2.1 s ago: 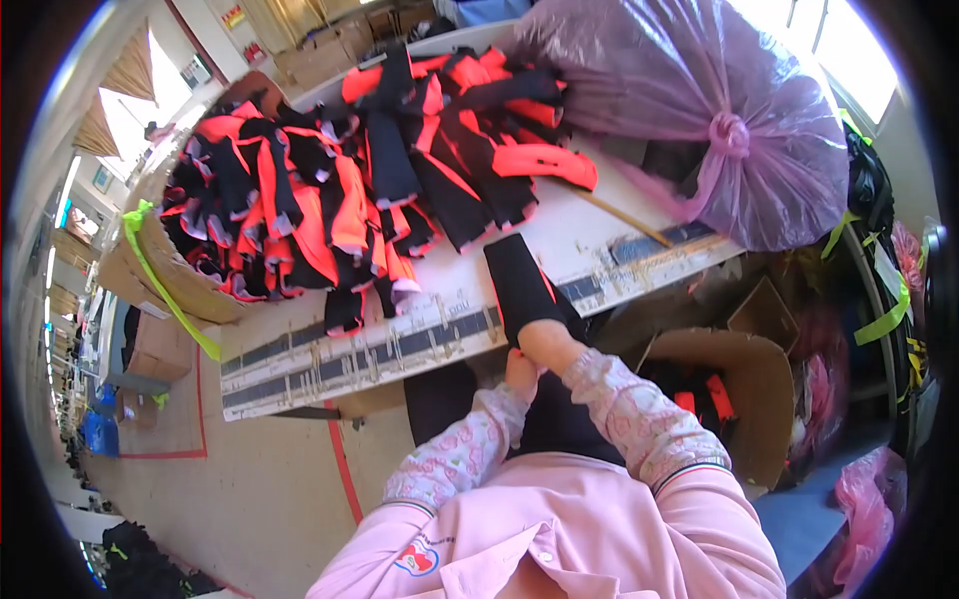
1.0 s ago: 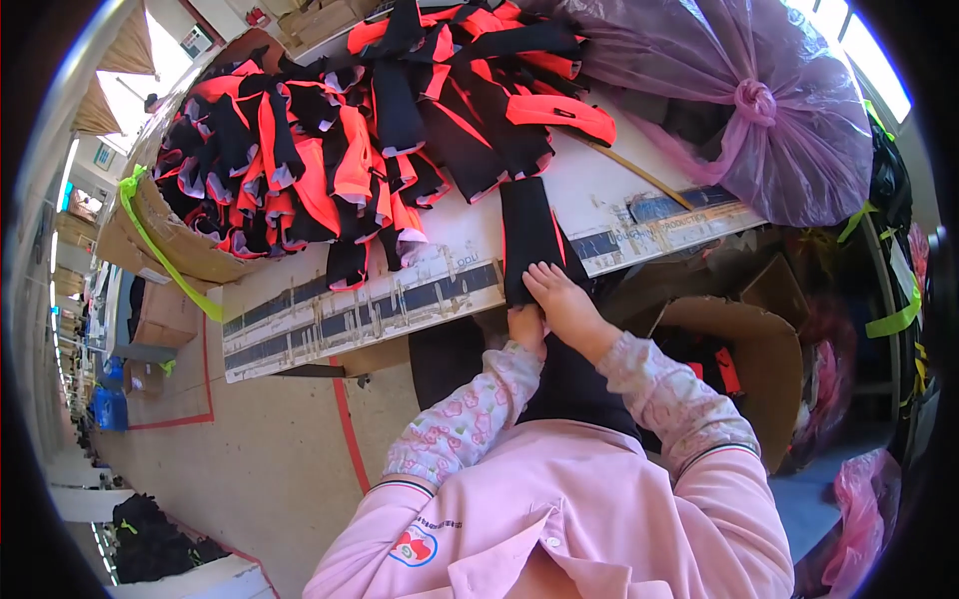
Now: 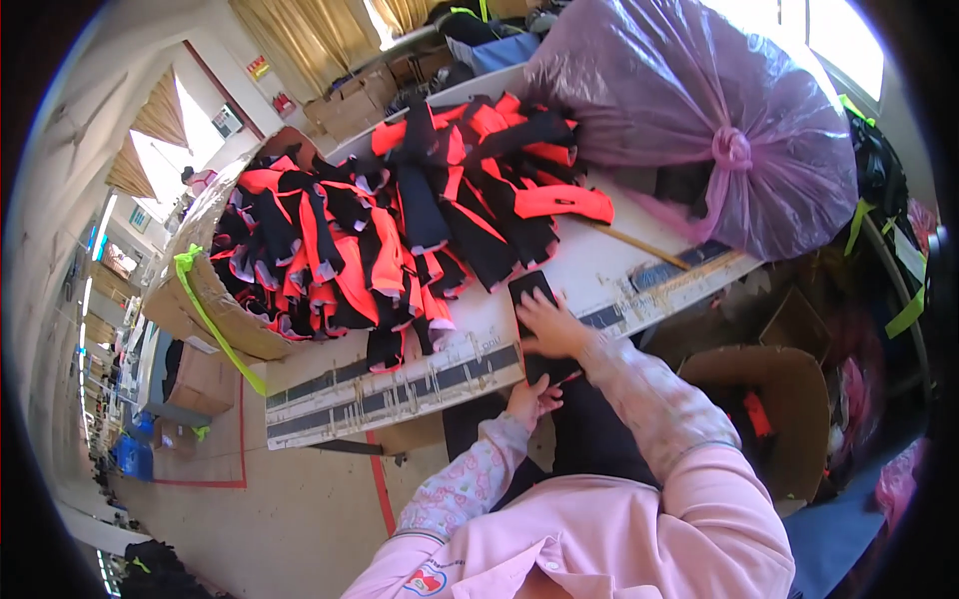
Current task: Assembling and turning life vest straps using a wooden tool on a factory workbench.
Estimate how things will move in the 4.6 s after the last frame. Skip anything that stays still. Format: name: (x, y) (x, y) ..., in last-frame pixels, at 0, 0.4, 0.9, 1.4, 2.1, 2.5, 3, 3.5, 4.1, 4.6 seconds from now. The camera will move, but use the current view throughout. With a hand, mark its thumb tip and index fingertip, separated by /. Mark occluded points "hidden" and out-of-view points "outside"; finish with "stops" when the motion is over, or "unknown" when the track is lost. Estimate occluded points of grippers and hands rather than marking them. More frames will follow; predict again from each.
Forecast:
black and neon-orange strap pouch: (542, 329) (684, 344) (716, 434) hidden hidden hidden hidden hidden hidden hidden
black and neon-orange strap pouch: (482, 247) (482, 247) (483, 250) (540, 332) (521, 328) (514, 331) (514, 333) (516, 345) (519, 332) (515, 338)
wooden stick tool: (641, 246) (641, 246) (641, 246) (641, 246) (641, 246) (641, 246) (641, 246) (641, 246) (621, 232) (632, 350)
left hand: (544, 374)/(549, 377) (551, 333)/(554, 329) (491, 287)/(489, 291) (563, 408)/(549, 382) (528, 375)/(536, 372) (535, 375)/(545, 372) (540, 380)/(546, 373) (544, 376)/(550, 367) (543, 377)/(556, 369) (551, 370)/(566, 365)
right hand: (524, 349)/(522, 309) (740, 372)/(721, 347) (691, 375)/(691, 343) (552, 325)/(557, 309) (561, 367)/(549, 339) (559, 371)/(549, 347) (563, 374)/(551, 350) (499, 336)/(501, 292) (669, 260)/(666, 249) (694, 403)/(691, 412)

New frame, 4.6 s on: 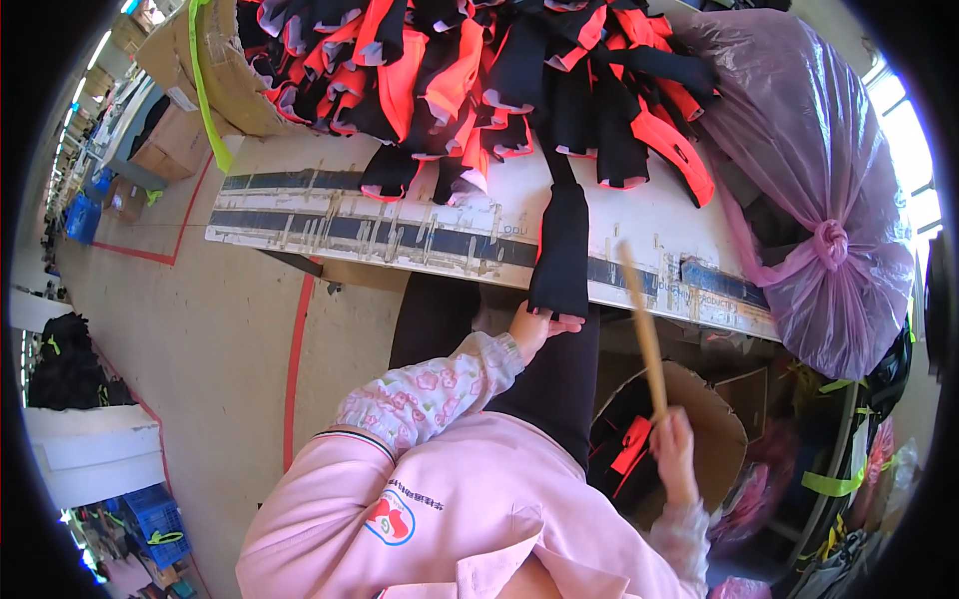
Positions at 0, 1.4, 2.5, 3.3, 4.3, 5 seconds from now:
black and neon-orange strap pouch: (562, 252) (568, 257) (551, 237) (569, 225) (573, 247) (565, 242)
wooden stick tool: (644, 332) (572, 334) (702, 229) stops
left hand: (556, 298)/(571, 302) (565, 312)/(575, 309) (551, 292)/(563, 306) (566, 278)/(584, 287) (569, 309)/(576, 296) (554, 313)/(561, 298)
right hand: (666, 420)/(658, 426) (574, 347)/(563, 358) (736, 199)/(736, 197) (633, 424)/(634, 399) (567, 325)/(566, 309) (549, 316)/(548, 316)

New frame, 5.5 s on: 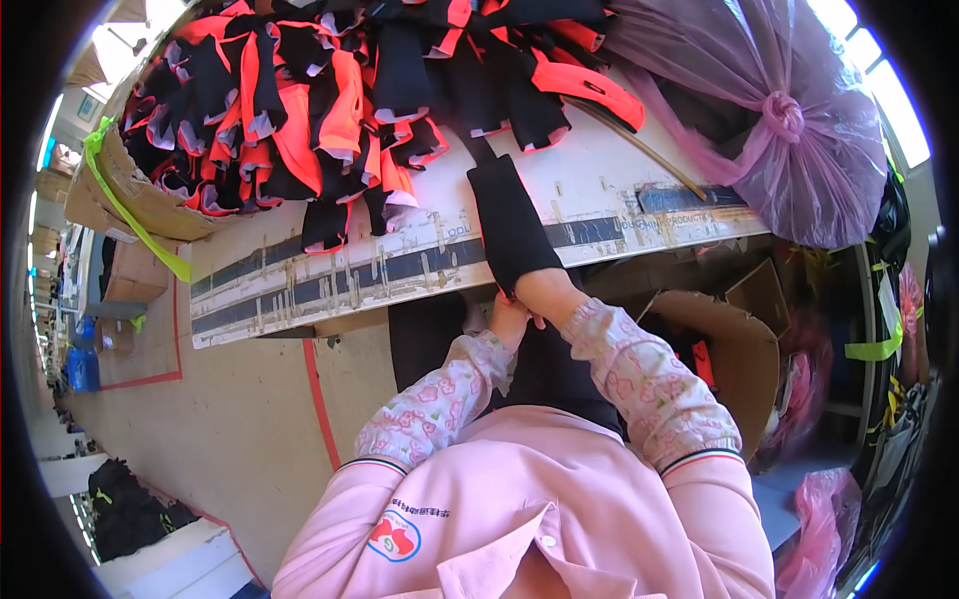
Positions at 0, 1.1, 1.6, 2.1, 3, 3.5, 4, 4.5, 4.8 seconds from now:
black and neon-orange strap pouch: (511, 223) (494, 219) (500, 241) (578, 247) (708, 382) hidden hidden hidden hidden
black and neon-orange strap pouch: (590, 90) (590, 90) (590, 90) (590, 90) (590, 90) (611, 87) (512, 257) (509, 240) (499, 239)
left hand: (531, 292)/(539, 286) (509, 283)/(517, 287) (522, 293)/(526, 301) (512, 246)/(545, 254) (523, 256)/(526, 259) (518, 260)/(523, 258) (507, 324)/(528, 301) (521, 298)/(534, 292) (491, 286)/(504, 278)
right hand: (529, 303)/(529, 310) (514, 289)/(506, 257) (471, 237)/(474, 194) (623, 297)/(619, 266) (716, 249)/(720, 227) (597, 72)/(604, 48) (524, 253)/(511, 244) (540, 304)/(528, 251) (545, 301)/(517, 265)

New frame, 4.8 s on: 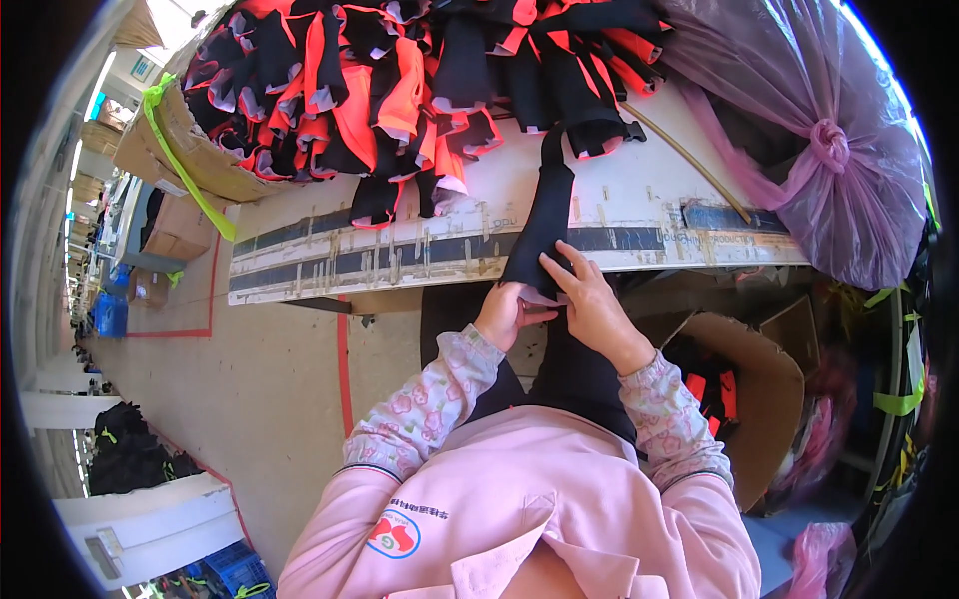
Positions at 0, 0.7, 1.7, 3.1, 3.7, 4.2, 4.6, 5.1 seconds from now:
black and neon-orange strap pouch: (541, 232) (546, 230) (545, 228) (555, 233) (571, 234) (561, 234) stops
wooden stick tool: (689, 159) (689, 159) (689, 159) (695, 193) (625, 351) (582, 310) (610, 343) (580, 296)
left hand: (528, 277)/(542, 272) (546, 282)/(556, 281) (537, 277)/(561, 283) (567, 281)/(581, 282) (576, 290)/(588, 293) (584, 298)/(591, 295) (576, 280)/(592, 286) (571, 279)/(585, 285)
right hand: (579, 299)/(555, 259) (573, 294)/(567, 266) (569, 292)/(563, 263) (723, 272)/(720, 276) (648, 401)/(648, 411) (593, 320)/(588, 339) (619, 390)/(610, 408) (584, 309)/(575, 328)

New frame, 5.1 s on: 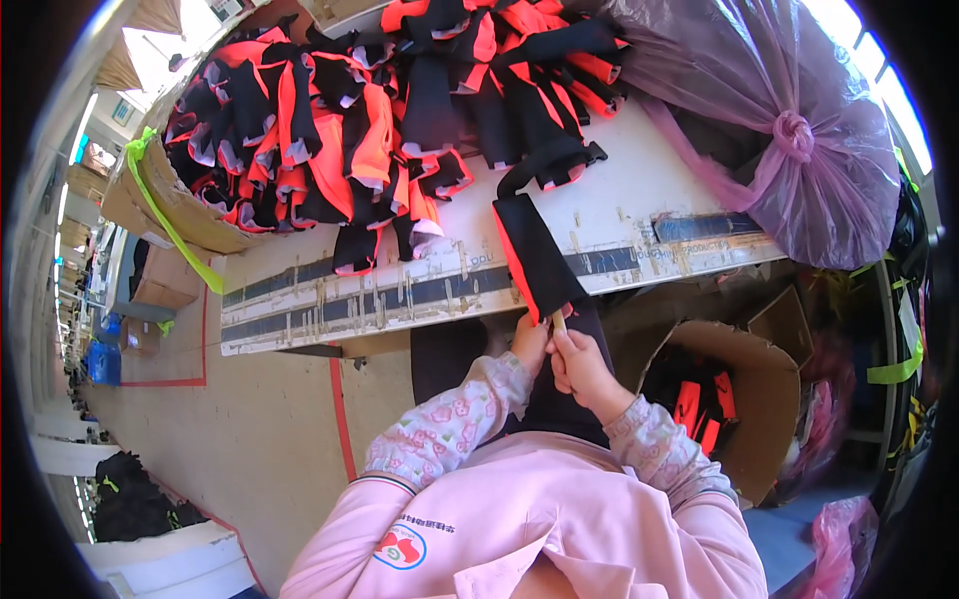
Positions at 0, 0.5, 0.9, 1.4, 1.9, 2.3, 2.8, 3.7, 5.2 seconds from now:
black and neon-orange strap pouch: (535, 256) (534, 259) (526, 259) (501, 239) (502, 247) (514, 251) (504, 245) (531, 225) (542, 261)
wooden stick tool: (559, 322) (559, 326) (562, 338) (602, 299) (652, 167) (657, 173) stops
gray foam pad: hidden hidden hidden hidden hidden hidden (635, 229) (607, 316) hidden
left hand: (549, 306)/(563, 310) (546, 309)/(559, 310) (540, 313)/(552, 311) (514, 287)/(528, 291) (516, 297)/(528, 305) (523, 305)/(534, 309) (518, 294)/(532, 301) (551, 273)/(566, 269) (553, 320)/(554, 306)
right hand: (563, 334)/(556, 353) (564, 340)/(556, 358) (566, 362)/(562, 377) (669, 327)/(683, 323) (704, 187)/(710, 186) (707, 144)/(710, 156) (645, 242)/(659, 249) (639, 384)/(618, 369) (554, 338)/(549, 326)

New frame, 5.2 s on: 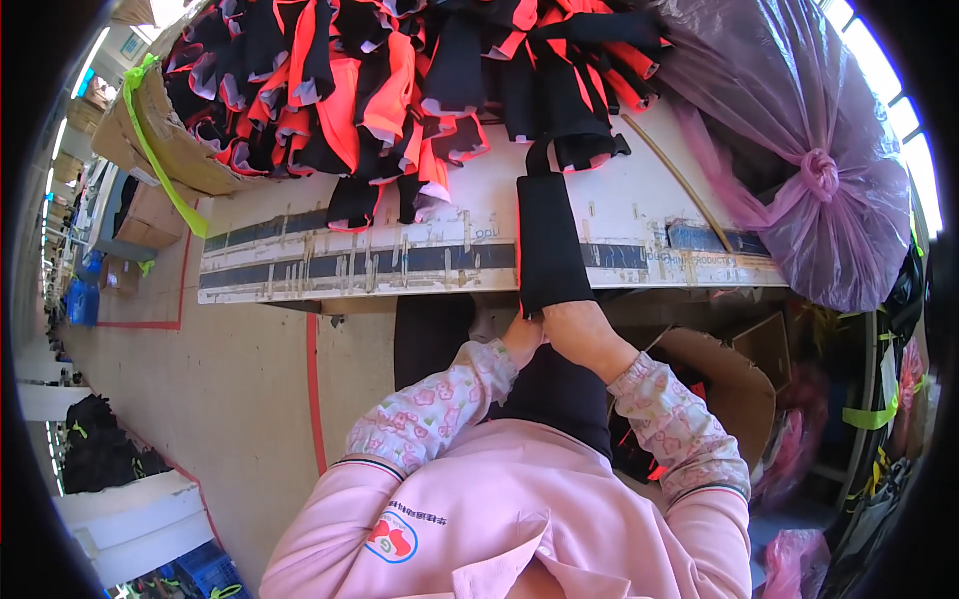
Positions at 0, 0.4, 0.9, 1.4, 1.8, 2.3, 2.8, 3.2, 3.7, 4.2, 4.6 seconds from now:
black and neon-orange strap pouch: (550, 243) (549, 235) (555, 236) (555, 239) (532, 225) (542, 235) (531, 235) (528, 243) (624, 233) (612, 276) (563, 256)
wooden stick tool: (680, 180) (680, 180) (680, 180) (680, 180) (680, 180) (680, 180) (680, 180) (680, 180) (680, 180) (680, 180) (665, 164)
left hand: (552, 305)/(554, 291) (559, 307)/(563, 295) (563, 305)/(567, 305) (570, 296)/(577, 306) (550, 290)/(557, 290) (519, 283)/(534, 288) (536, 300)/(534, 301) (532, 297)/(533, 300) (567, 277)/(588, 288) (607, 247)/(614, 234) (536, 206)/(546, 197)
right hand: (552, 324)/(548, 312) (541, 300)/(532, 294) (543, 305)/(550, 307) (542, 299)/(546, 295) (553, 292)/(535, 262) (540, 313)/(538, 278) (498, 235)/(519, 191) (519, 264)/(523, 222) (648, 298)/(651, 280) (619, 332)/(611, 325) (713, 222)/(713, 208)

